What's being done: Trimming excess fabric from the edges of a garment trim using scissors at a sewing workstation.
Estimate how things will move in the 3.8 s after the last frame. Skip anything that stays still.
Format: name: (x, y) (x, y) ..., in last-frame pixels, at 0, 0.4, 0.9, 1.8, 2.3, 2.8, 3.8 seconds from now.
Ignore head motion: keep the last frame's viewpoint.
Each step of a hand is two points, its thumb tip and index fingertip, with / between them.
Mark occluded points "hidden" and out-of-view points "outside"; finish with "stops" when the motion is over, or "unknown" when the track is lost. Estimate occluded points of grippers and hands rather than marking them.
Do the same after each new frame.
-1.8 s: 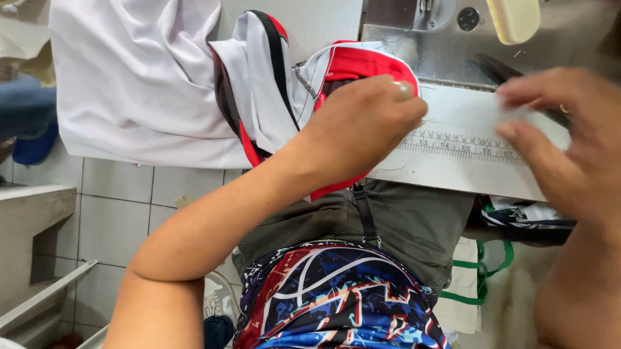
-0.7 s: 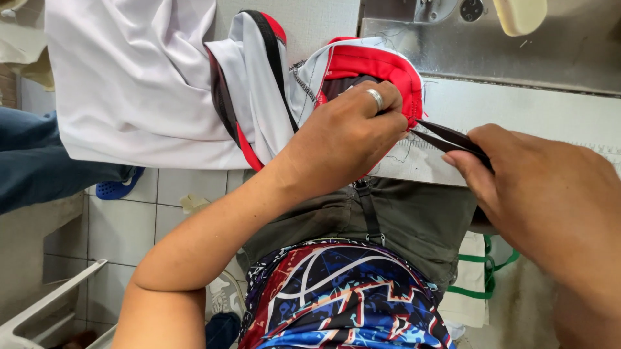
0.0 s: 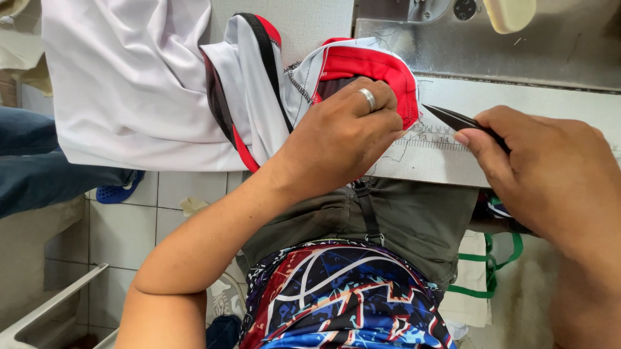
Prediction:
white jersey with red collar trim: (218, 92) (221, 91) (215, 91) (208, 93) (208, 93) (207, 85) (205, 63)
large black tailor's scissors: (475, 129) (454, 131) (468, 138) (505, 72) (530, 89) stops
left hand: (403, 125)/(383, 134) (403, 176)/(385, 173) (372, 125)/(383, 134) (318, 289)/(310, 278) (284, 169)/(296, 142) unknown
right hand: (465, 136)/(486, 145) (442, 140)/(469, 144) (450, 151)/(470, 143) (487, 74)/(498, 55) (459, 165)/(458, 167) (464, 113)/(473, 113) (418, 159)/(416, 135)

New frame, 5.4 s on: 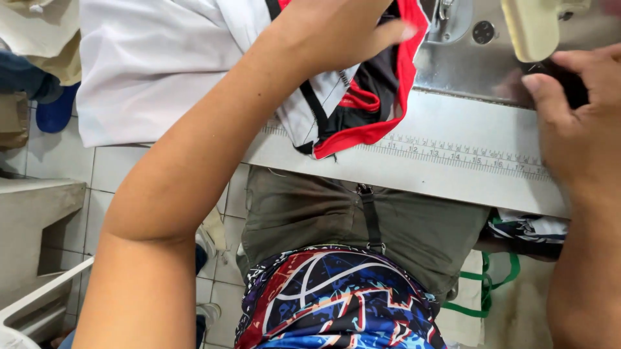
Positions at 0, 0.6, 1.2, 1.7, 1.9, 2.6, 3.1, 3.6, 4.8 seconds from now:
white jersey with red collar trim: (228, 53) (220, 84) (219, 91) (213, 91) (214, 89) (181, 69) (173, 61) (147, 72) (248, 59)
large black tailor's scissors: (568, 85) (596, 92) stops
left hand: (408, 25)/(361, 23) (374, 90)/(376, 29) (380, 85)/(367, 66) (376, 89)/(362, 71) (378, 80)/(366, 73) (368, 53)/(355, 65) (353, 72)/(347, 79) (331, 120)/(334, 136) (408, 32)/(396, 26)
right hand: (536, 78)/(559, 57) (439, 34)/(446, 50) (422, 24)/(466, 29) (453, 47)/(460, 61) (445, 72)/(448, 87) (382, 90)/(388, 98) (351, 121)/(363, 113) (384, 115)/(376, 116) (402, 97)/(419, 77)

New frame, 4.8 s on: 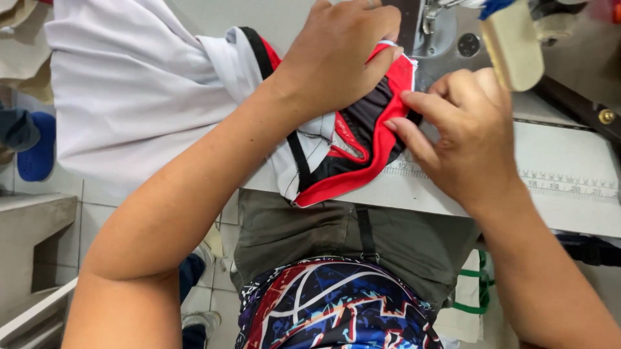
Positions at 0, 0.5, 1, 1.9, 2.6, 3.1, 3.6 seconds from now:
white jersey with red collar trim: (223, 92) (225, 71) (228, 82) (247, 98) (249, 103) (240, 94) (240, 98)
right hand: (388, 117)/(403, 97) (407, 88)/(418, 60) (411, 109)/(425, 75) (415, 120)/(416, 107) (415, 120)/(417, 106) (409, 135)/(418, 117) (407, 137)/(416, 119)

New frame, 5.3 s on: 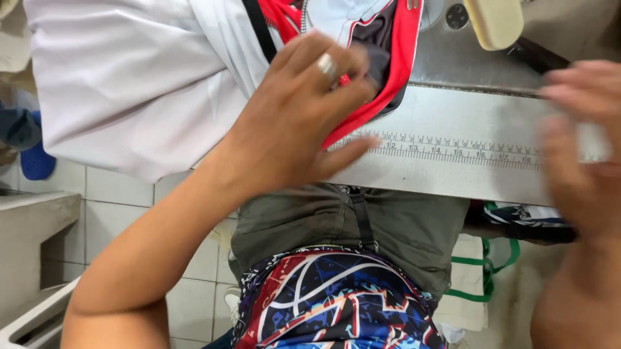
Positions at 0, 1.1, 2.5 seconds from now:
white jersey with red collar trim: (218, 73) (221, 83) (195, 71)
left hand: (380, 139)/(363, 97) (376, 185)/(343, 178) (383, 71)/(362, 71)
right hand: (559, 113)/(552, 92) (388, 120)/(384, 114) (392, 74)/(392, 79)

